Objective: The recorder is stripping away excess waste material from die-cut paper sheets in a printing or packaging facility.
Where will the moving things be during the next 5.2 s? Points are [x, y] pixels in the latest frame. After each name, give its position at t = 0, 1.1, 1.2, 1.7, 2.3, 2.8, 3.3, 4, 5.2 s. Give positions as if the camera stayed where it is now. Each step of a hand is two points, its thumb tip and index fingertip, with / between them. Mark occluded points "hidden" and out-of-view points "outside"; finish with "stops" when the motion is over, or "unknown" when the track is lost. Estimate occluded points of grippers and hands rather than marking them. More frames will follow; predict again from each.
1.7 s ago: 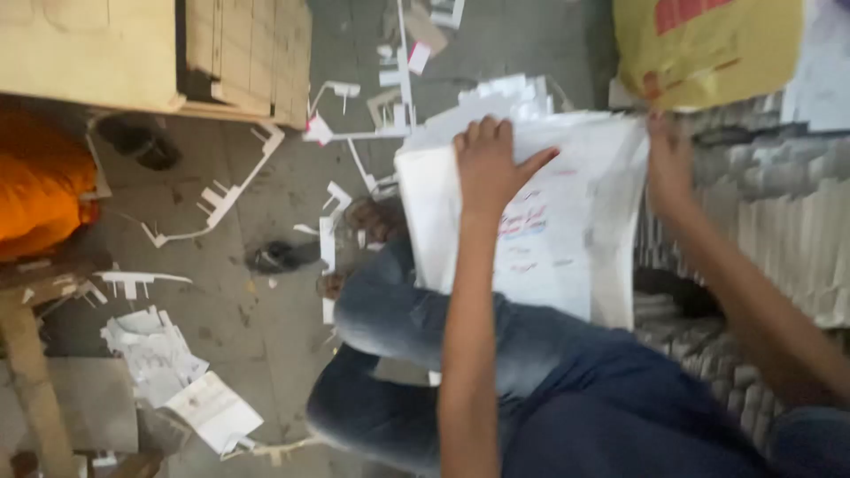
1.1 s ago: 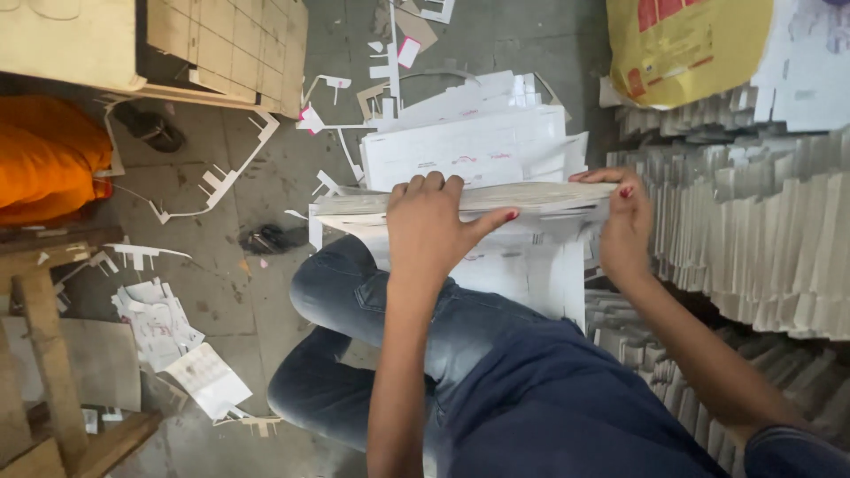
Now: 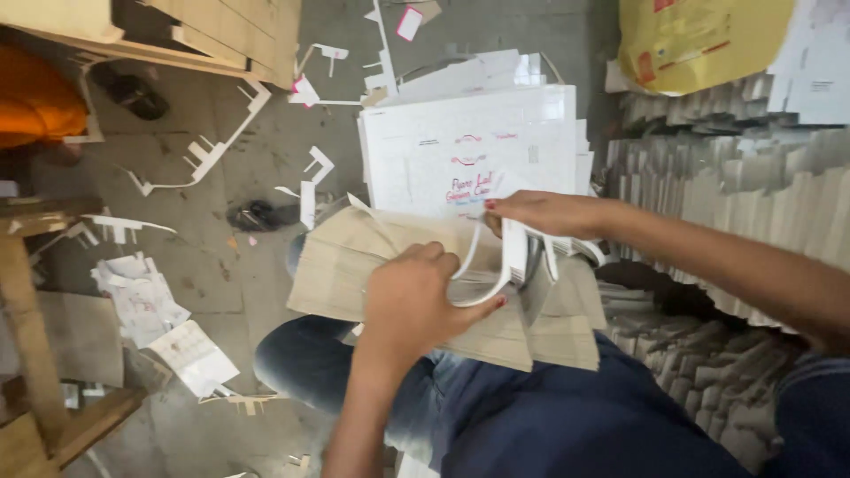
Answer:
stack of printed die-cut box blanks: [458, 289] [466, 263] [469, 260] [473, 275] [465, 264] [486, 293] [479, 295] [502, 282] [485, 197]
bundle of white paper waste frames: [511, 252] [505, 163] [516, 144] [496, 202] [482, 203] [477, 199] [459, 204] [433, 162] [369, 156]
left hand: [502, 301]/[451, 278] [453, 188]/[442, 181] [464, 182]/[448, 175] [414, 286]/[373, 229] [416, 254]/[378, 252] [418, 224]/[393, 254] [332, 260]/[345, 226] [331, 181]/[337, 177] [364, 212]/[389, 215]
right hand: [494, 205]/[493, 223] [545, 305]/[524, 257] [549, 289]/[529, 243] [543, 306]/[532, 233] [467, 315]/[464, 233] [472, 319]/[443, 272] [468, 309]/[443, 266] [524, 302]/[477, 265] [475, 153]/[478, 108]

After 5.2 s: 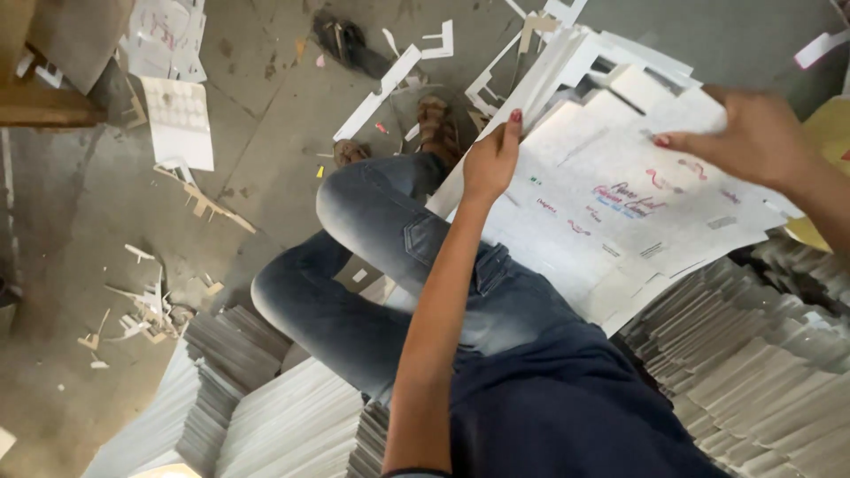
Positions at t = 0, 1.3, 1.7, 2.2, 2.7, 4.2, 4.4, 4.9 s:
stack of printed die-cut box blanks: [631, 193] [596, 260] [626, 241] [600, 302] [609, 288] [613, 217] [600, 209] [607, 154]
bundle of white paper waste frames: [564, 66] [538, 127] [541, 121] [575, 110] [572, 140] [532, 157] [516, 183] [494, 163]
left hand: [516, 116]/[517, 138] [540, 239]/[543, 215] [459, 181]/[473, 167] [519, 143]/[510, 158] [533, 225]/[503, 166] [489, 191]/[466, 179] [508, 241]/[482, 206] [483, 214]/[471, 196]
right hand: [663, 147]/[696, 108] [566, 329]/[556, 220] [591, 223]/[576, 178] [539, 294]/[533, 252] [535, 275]/[532, 227] [537, 224]/[542, 220] [542, 229]/[549, 227] [511, 200]/[518, 166]

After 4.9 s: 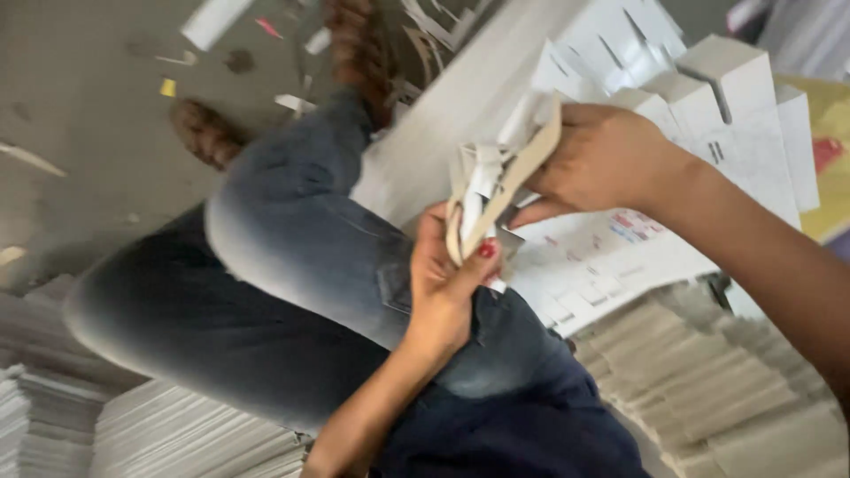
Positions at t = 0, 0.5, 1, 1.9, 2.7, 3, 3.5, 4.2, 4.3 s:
stack of printed die-cut box blanks: [664, 193] [685, 223] [678, 285] [659, 177] [712, 247] [700, 240] [730, 229] [825, 366] [813, 356]
bundle of white paper waste frames: [505, 173] [530, 80] [583, 93] [538, 116] [552, 87] [594, 82] [595, 67] [655, 195] [655, 195]
left hand: [488, 248]/[465, 212] [490, 94]/[469, 97] [523, 60]/[491, 34] [526, 188]/[515, 165] [519, 131]/[501, 112] [530, 108]/[521, 85] [534, 103]/[495, 101] [654, 464]/[673, 347] [660, 473]/[676, 351]
right hand: [519, 223]/[527, 171] [525, 236]/[579, 213] [543, 290]/[590, 266] [519, 185]/[536, 146] [528, 275]/[581, 255] [529, 283]/[574, 237] [563, 279]/[598, 240] [755, 435]/[802, 409] [745, 428]/[794, 402]

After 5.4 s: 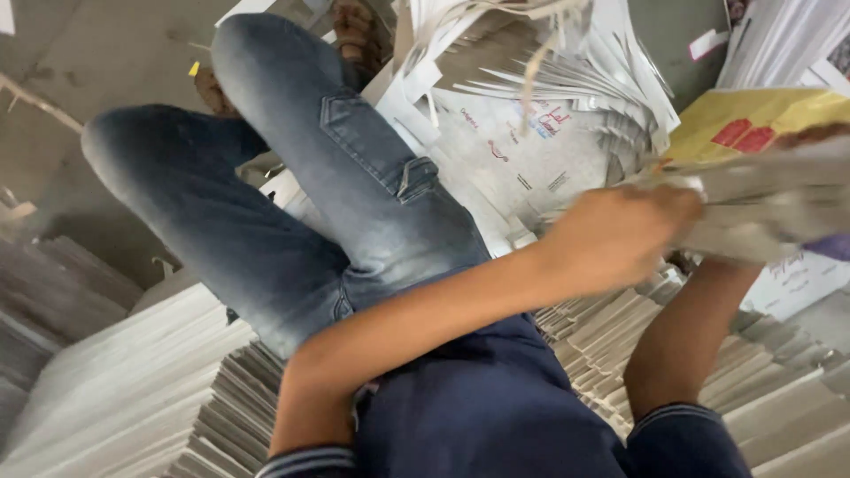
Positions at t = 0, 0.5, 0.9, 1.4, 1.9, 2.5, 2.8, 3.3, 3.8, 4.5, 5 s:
stack of printed die-cut box blanks: [750, 206] [731, 182] [639, 144] [599, 197] [634, 128] [734, 81] [792, 65] [675, 28] stops
bundle of white paper waste frames: [531, 66] [531, 66] [531, 66] [531, 66] [531, 66] [531, 66] [531, 66] [531, 66] [531, 66] [616, 31] [616, 56]
left hand: [659, 236]/[687, 201] outside [565, 102]/[605, 11] [538, 120]/[531, 31] [506, 97]/[500, 31] outside outside outside [456, 86]/outside [457, 46]/outside [457, 44]/[450, 4]

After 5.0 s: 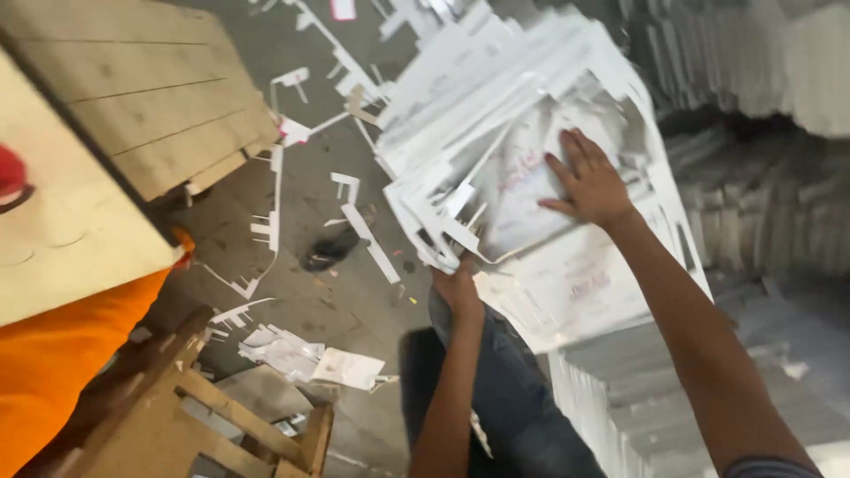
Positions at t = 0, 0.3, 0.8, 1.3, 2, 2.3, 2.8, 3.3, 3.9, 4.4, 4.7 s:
bundle of white paper waste frames: [511, 133] [516, 150] [548, 186] outside outside [806, 333] [799, 306] [832, 321] [782, 295] outside [818, 301]
second stack of printed die-cut box blanks: [584, 279] [608, 271] [615, 297] outside [829, 385] [732, 372] [786, 331] [808, 333] [706, 275] outside [807, 343]
left hand: [470, 249]/[441, 236] [487, 277]/[467, 259] [489, 308]/[478, 289] outside/[600, 466] [699, 463]/[759, 452] [621, 317]/[623, 301] [677, 267]/[676, 262] [676, 301]/[693, 269] [557, 229]/[595, 141] [715, 393]/[829, 376] [659, 309]/[719, 287]
right hand: [541, 203]/[549, 155] [547, 284]/[526, 239] [568, 305]/[567, 285] outside/[699, 451] [613, 309]/[640, 285] [613, 336]/[637, 323] [649, 309]/[689, 295] [668, 330]/[678, 317] [603, 320]/[621, 311] [665, 353]/[686, 338] [666, 339]/[701, 309]

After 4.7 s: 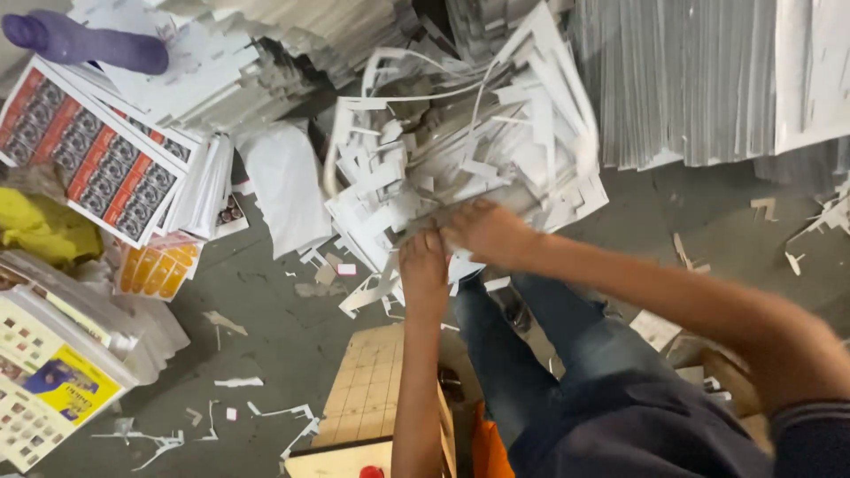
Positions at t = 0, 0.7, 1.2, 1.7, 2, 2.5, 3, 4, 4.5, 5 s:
bundle of white paper waste frames: [465, 139] [454, 151] [499, 154] [506, 144] [461, 151] [484, 151] [548, 171] [562, 187] [592, 184] [560, 197]
second stack of printed die-cut box blanks: [458, 206] [474, 236] [488, 233] [488, 231] [478, 243] [480, 237] [527, 245] [520, 262] [521, 266] [492, 244]
left hand: [453, 259]/[436, 229] [492, 276]/[461, 248] [496, 270]/[498, 254] [500, 265]/[500, 247] [512, 278]/[511, 269] [503, 276]/[496, 259] [509, 303]/[507, 281] [489, 296]/[472, 282] [446, 319]/[439, 294] [454, 311]/[430, 267]
right hand: [477, 255]/[460, 228] [543, 227]/[534, 211] [567, 242]/[558, 242] [558, 237]/[601, 191] [537, 191]/[601, 150] [563, 200]/[576, 194] [666, 184]/[638, 192] [556, 249]/[551, 199] [547, 310]/[537, 298] [446, 303]/[437, 283]

